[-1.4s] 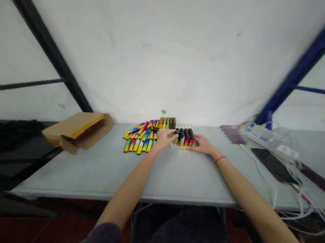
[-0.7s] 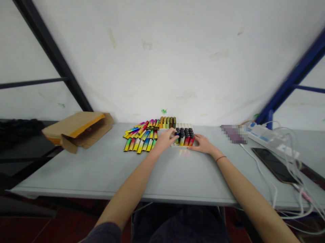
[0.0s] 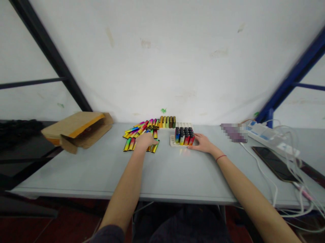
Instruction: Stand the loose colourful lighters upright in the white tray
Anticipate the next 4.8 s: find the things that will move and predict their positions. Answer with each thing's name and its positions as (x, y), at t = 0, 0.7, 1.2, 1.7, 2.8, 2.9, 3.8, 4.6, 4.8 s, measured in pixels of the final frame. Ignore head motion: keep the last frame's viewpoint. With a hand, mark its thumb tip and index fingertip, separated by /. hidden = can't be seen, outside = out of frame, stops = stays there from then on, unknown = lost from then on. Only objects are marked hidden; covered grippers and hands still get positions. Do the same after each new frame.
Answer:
green and yellow lighter: (155, 146) (165, 133) (167, 133) (163, 132) (170, 130) (172, 131) (176, 140) stops
left hand: (158, 143)/(152, 143) (165, 127)/(168, 131) (166, 124)/(169, 134) (160, 126)/(163, 133) (174, 129)/(174, 128) (175, 129)/(177, 131) (178, 137)/(177, 135) (179, 139)/(179, 137) (164, 133)/(164, 133)

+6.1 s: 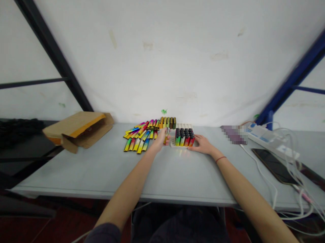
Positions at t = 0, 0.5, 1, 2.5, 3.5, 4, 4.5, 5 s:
white and yellow lighter: (166, 136) (165, 134) (166, 136) (173, 135) stops
red and yellow lighter: (155, 135) (155, 135) (155, 135) (156, 133) (160, 132) (163, 132) (162, 133) (158, 132)
left hand: (167, 125)/(170, 132) (163, 129)/(165, 135) (164, 129)/(167, 136) (160, 133)/(161, 134) unknown

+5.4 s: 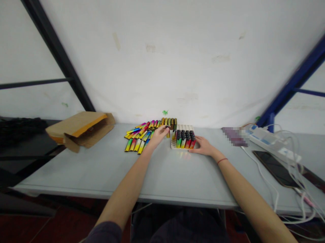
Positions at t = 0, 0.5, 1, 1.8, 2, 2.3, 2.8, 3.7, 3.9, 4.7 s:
red and yellow lighter: (168, 132) (173, 137) (174, 138) (174, 138) (174, 138) (174, 138) (174, 138) (174, 138) (174, 138) hidden
green and yellow lighter: (152, 135) (152, 135) (152, 135) (158, 135) (159, 134) (162, 129) (161, 130) (163, 133) (164, 134) (174, 133)
left hand: (171, 128)/(170, 128) (175, 135)/(175, 133) (170, 133)/(172, 129) (159, 137)/(158, 137) (159, 137)/(160, 135) (166, 130)/(163, 128) (165, 126)/(164, 129) (161, 128)/(164, 135) (161, 128)/(164, 135) (175, 132)/(174, 129)

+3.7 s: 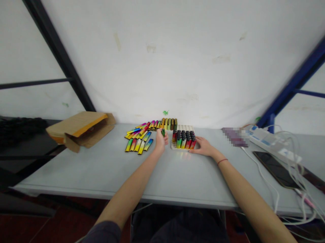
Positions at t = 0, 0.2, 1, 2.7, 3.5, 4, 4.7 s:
green and yellow lighter: (164, 133) (164, 134) (174, 133) (176, 137) stops
blue and yellow lighter: (148, 144) (148, 144) (148, 144) hidden (161, 133) (159, 133) (168, 131)
left hand: (161, 128)/(164, 135) (161, 128)/(165, 135) (175, 132)/(174, 129) unknown

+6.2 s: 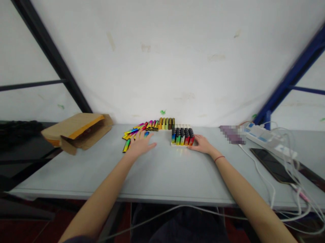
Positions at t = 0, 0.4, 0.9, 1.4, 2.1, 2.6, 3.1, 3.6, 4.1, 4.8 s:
white and yellow lighter: hidden (143, 148) (156, 157) (161, 139) (167, 131) (166, 132) (163, 133) (162, 134) (168, 131) (174, 139)
white and yellow lighter: hidden (138, 146) (153, 154) (157, 137) (154, 140) stops
red and yellow lighter: hidden (133, 146) (149, 152) (153, 137) (151, 139) stops
green and yellow lighter: (126, 146) (128, 148) (144, 151) (149, 137) stops
left hand: (156, 143)/(153, 134) (145, 152)/(143, 144) (155, 159)/(153, 151) (161, 139)/(160, 136) (165, 127)/(167, 130) (164, 124)/(168, 132) (161, 129)/(165, 134) (159, 129)/(162, 134) (169, 127)/(169, 131) (175, 138)/(176, 135)

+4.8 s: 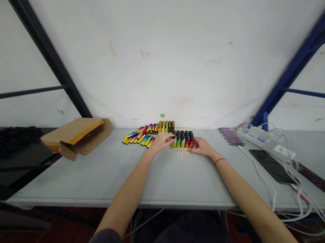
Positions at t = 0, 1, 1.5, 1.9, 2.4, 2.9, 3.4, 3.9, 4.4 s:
white tray of black-topped lighters: (183, 140) (189, 142) (214, 135) (200, 130) (185, 127) stops
empty white tray: (182, 129) (182, 129) (188, 135) (183, 144) (182, 143) (183, 143) (181, 144) stops
green and yellow lighter: (178, 142) (184, 144) (208, 136) (195, 131) (182, 128) stops
white and yellow lighter: (174, 142) (180, 144) (204, 135) (191, 131) (178, 128) stops
white and yellow lighter: (154, 143) (154, 143) (154, 143) (154, 143) (154, 143) (154, 143) (161, 142) (168, 136) (165, 139)
left hand: (175, 140)/(175, 138) (172, 132)/(174, 129) (191, 147)/(191, 143) (183, 157)/(185, 153) (183, 157)/(185, 154) (181, 156)/(185, 151) (161, 143)/(160, 143) (168, 130)/(168, 136) (166, 130)/(165, 133)
right hand: (189, 149)/(188, 140) (194, 153)/(194, 141) (214, 145)/(217, 142) (202, 138)/(203, 136) (188, 133)/(190, 129) (188, 133)/(192, 126) (185, 152)/(186, 140) stops

